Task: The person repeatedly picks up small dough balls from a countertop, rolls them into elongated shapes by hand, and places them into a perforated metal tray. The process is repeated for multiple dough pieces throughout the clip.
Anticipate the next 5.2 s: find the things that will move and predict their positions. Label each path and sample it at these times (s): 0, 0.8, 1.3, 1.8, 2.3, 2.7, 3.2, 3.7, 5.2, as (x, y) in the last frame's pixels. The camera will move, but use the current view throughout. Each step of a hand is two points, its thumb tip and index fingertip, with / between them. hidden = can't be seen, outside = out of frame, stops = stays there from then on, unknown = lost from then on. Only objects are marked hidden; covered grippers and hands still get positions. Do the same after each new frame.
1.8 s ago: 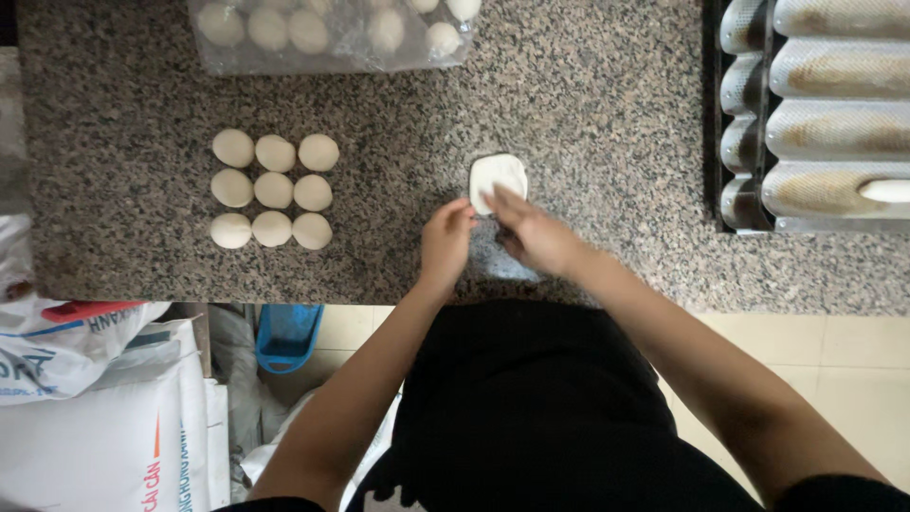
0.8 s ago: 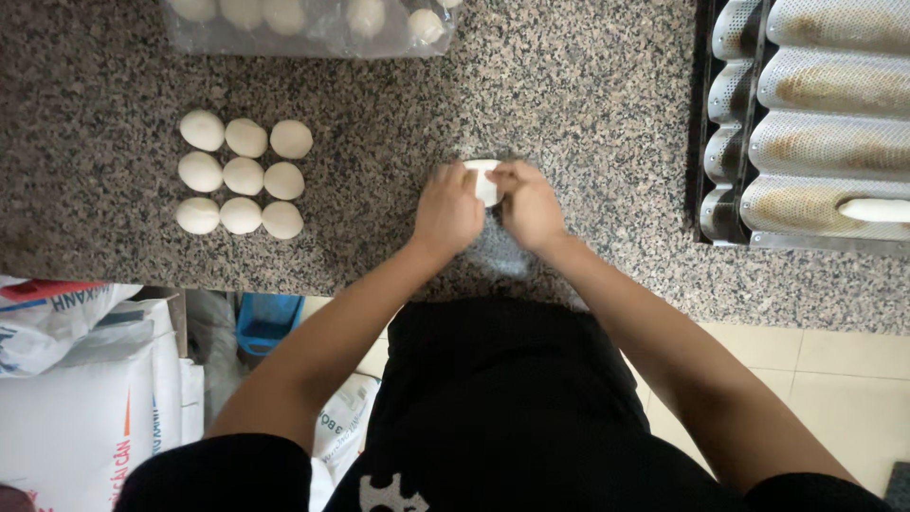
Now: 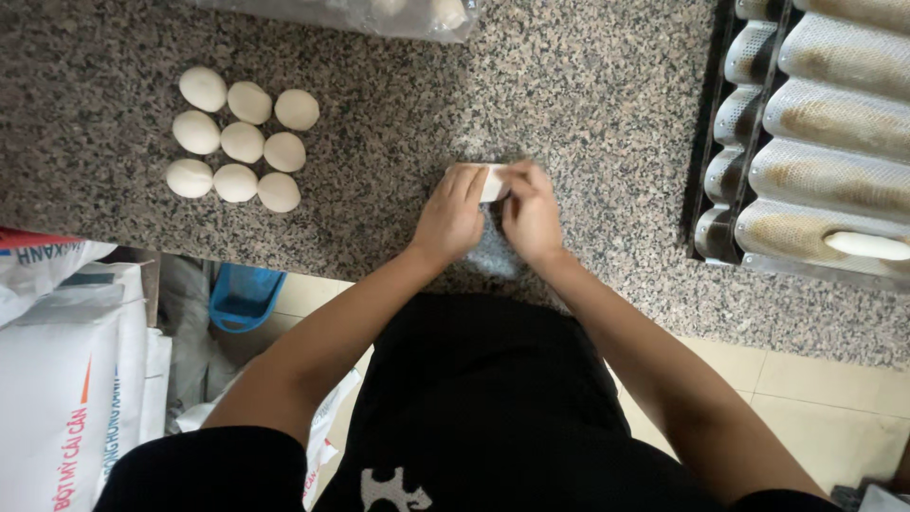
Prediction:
white dough piece: (486, 182) (484, 183) (479, 188) (483, 198) (490, 198) hidden hidden hidden (506, 251)
left hand: (476, 211)/(483, 170) (477, 219)/(479, 174) (474, 238)/(478, 198) (479, 249)/(481, 207) (479, 192)/(485, 177) (500, 269)/(472, 208) (507, 259)/(486, 189) (526, 215)/(509, 143) (471, 266)/(482, 226)
right hand: (513, 198)/(500, 174) (511, 212)/(502, 177) (499, 227)/(489, 198) (494, 243)/(490, 208) (508, 193)/(501, 177) (473, 260)/(484, 212) (473, 246)/(488, 188) (483, 207)/(513, 147) (531, 276)/(552, 226)

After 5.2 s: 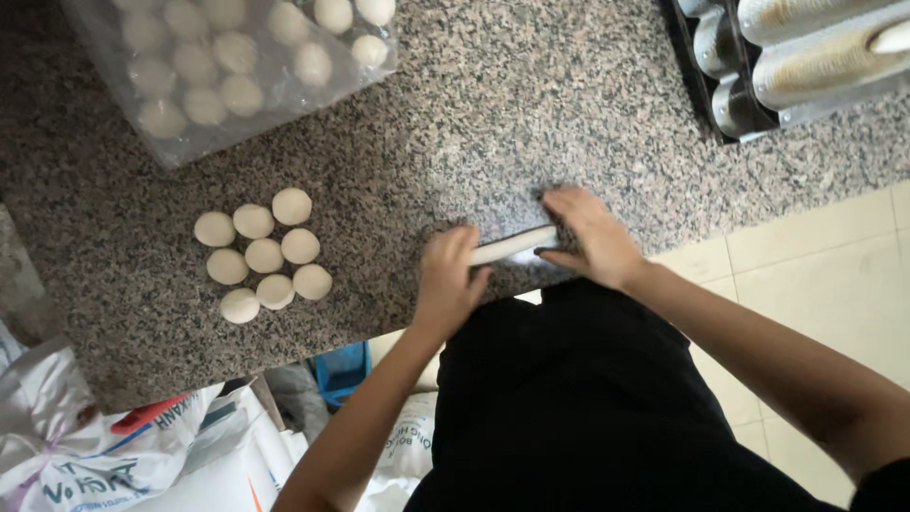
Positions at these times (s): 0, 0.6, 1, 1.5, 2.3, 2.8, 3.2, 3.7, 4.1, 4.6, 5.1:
white dough piece: (512, 246) (583, 213) (876, 70) outside outside stops
white dough piece: (215, 229) (215, 229) (215, 229) (215, 229) (215, 229) (215, 229) (215, 229) (203, 214) (326, 189) (449, 204) (474, 178)
left hand: (486, 274)/(476, 234) (562, 245)/(563, 225) (846, 100)/(834, 62) (863, 6)/outside (785, 40)/(775, 29) (519, 168)/(483, 147) (231, 234)/(212, 230) (216, 217)/(195, 225) (301, 194)/(290, 177) (456, 230)/(419, 199) (450, 167)/(464, 161)
right hand: (547, 259)/(544, 202) (617, 214)/(602, 199) outside/(894, 42) outside outside (675, 158)/(669, 152) (499, 204)/(492, 198) (421, 235)/(415, 228) (407, 209)/(407, 211) (461, 168)/(448, 181) (482, 146)/(466, 166)

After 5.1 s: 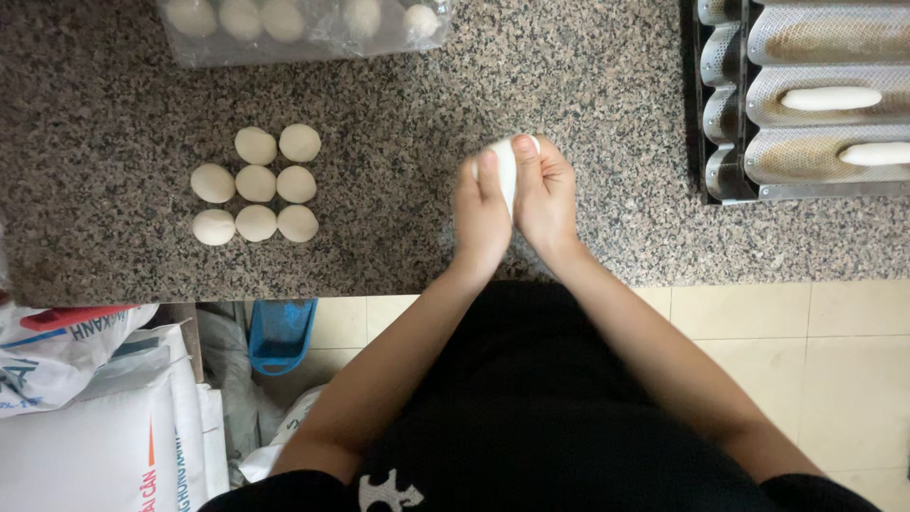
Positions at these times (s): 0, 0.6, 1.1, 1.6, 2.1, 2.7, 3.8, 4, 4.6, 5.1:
white dough piece: (505, 169) (537, 183) (524, 195) (556, 100) (511, 156) (511, 156) (511, 172) (502, 164) (508, 174) (504, 173)
left hand: (489, 153)/(497, 154) (516, 143)/(528, 161) (488, 145)/(530, 173) (476, 213)/(477, 218) (483, 175)/(487, 161) (494, 195)/(510, 157) (494, 202)/(506, 163) (493, 203)/(510, 163) (489, 202)/(500, 165) (485, 216)/(500, 186)
right hand: (525, 142)/(502, 156) (583, 130)/(554, 162) (576, 151)/(500, 174) (546, 136)/(541, 116) (548, 193)/(531, 174) (521, 200)/(527, 157) (531, 198)/(528, 169) (511, 213)/(520, 174) (520, 209)/(521, 179) (508, 222)/(507, 187)

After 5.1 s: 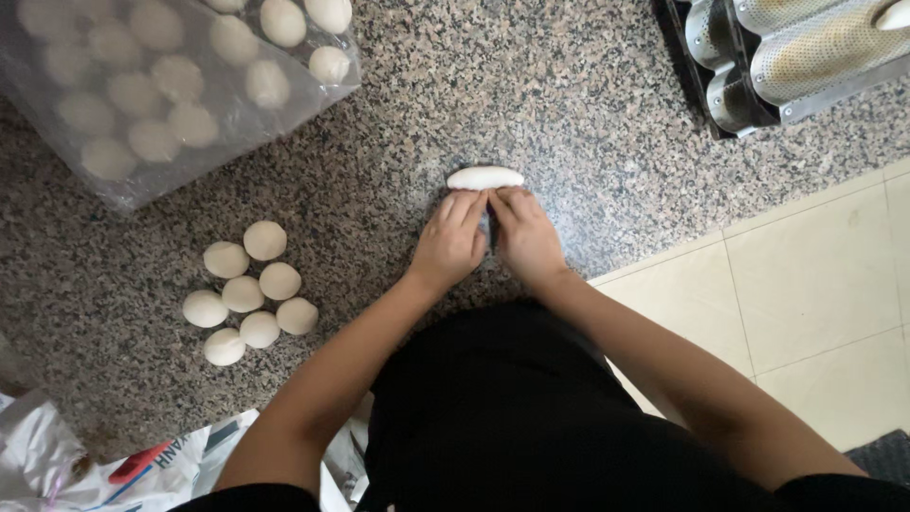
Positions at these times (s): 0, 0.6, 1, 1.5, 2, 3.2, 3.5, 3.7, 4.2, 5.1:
white dough piece: (485, 178) (486, 188) (487, 181) (489, 171) (490, 163) (480, 155) (488, 229) (490, 236) (494, 253) outside
left hand: (478, 232)/(483, 195) (481, 241)/(483, 204) (497, 206)/(471, 151) (492, 110)/(444, 65) (505, 111)/(463, 57) (496, 110)/(460, 42) (533, 272)/(500, 193) (517, 132)/(472, 72) (487, 261)/(471, 205) (757, 165)/(736, 120)
right hand: (505, 228)/(492, 193) (499, 235)/(492, 203) (480, 218)/(481, 163) (469, 115)/(482, 57) (483, 114)/(499, 60) (480, 87)/(492, 28) (492, 250)/(491, 200) (485, 133)/(489, 80) (526, 269)/(531, 210) (834, 136)/(801, 95)

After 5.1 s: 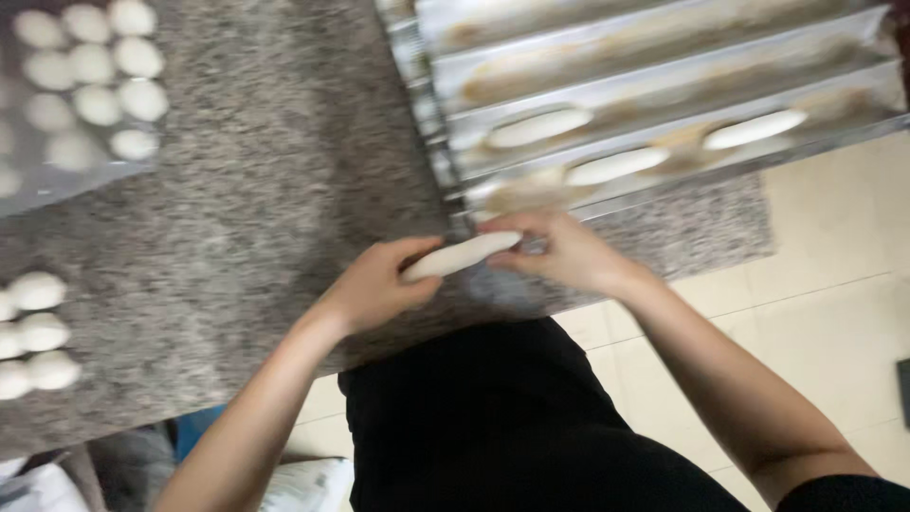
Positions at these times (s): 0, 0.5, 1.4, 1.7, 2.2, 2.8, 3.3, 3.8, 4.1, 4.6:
white dough piece: (461, 256) (776, 100) (729, 76) (719, 84) hidden hidden hidden (450, 170) stops
white dough piece: (4, 304) (4, 304) (4, 304) (4, 304) (4, 304) (26, 298) (29, 309) (165, 320) (174, 309) (183, 293)
left hand: (438, 283)/(443, 244) (671, 148)/(674, 114) (619, 136)/(623, 113) (615, 149)/(614, 116) (238, 266)/(234, 246) (42, 286)/(20, 292) (56, 304)/(63, 288) (209, 315)/(208, 290) (218, 302)/(247, 294) (209, 255)/(226, 249)
right hand: (496, 265)/(479, 230) (741, 128)/(732, 97) (716, 108)/(717, 86) (699, 114)/(702, 96) (307, 275)/(295, 265) (160, 319)/(150, 315) (137, 301)/(148, 289) (205, 274)/(208, 289) (210, 265)/(216, 289) (239, 238)/(251, 256)

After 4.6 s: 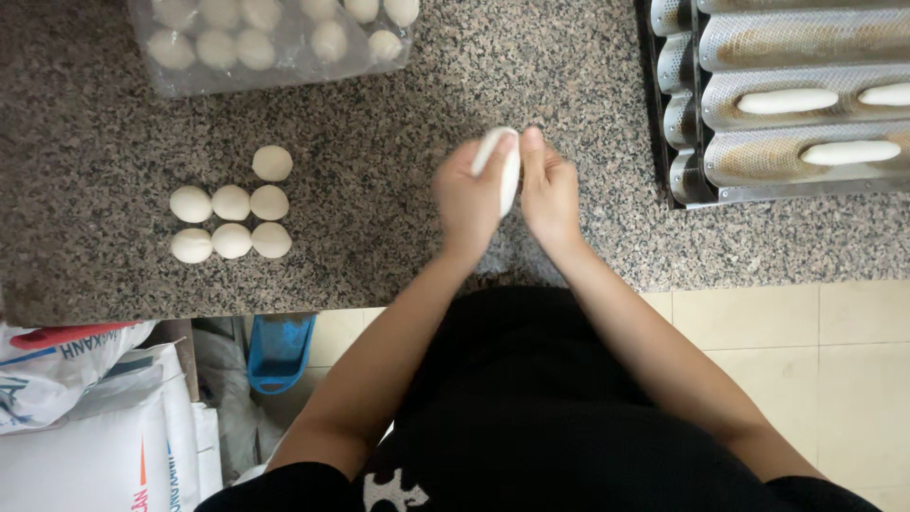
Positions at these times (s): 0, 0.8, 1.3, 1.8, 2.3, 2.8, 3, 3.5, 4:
white dough piece: (499, 168) (519, 203) (541, 78) (506, 170) (495, 162) (489, 163) (486, 163) (484, 159) (496, 173)
left hand: (505, 141)/(506, 142) (476, 166)/(517, 189) (468, 227)/(470, 225) (489, 171)/(490, 158) (503, 201)/(497, 169) (497, 185)/(492, 152) (497, 203)/(496, 172) (494, 194)/(495, 160) (503, 217)/(500, 180)
right hand: (532, 133)/(506, 158) (553, 154)/(499, 189) (542, 127)/(520, 103) (525, 178)/(514, 161) (522, 205)/(510, 171) (512, 177)/(502, 148) (515, 203)/(504, 169) (515, 184)/(506, 160) (526, 195)/(512, 177)

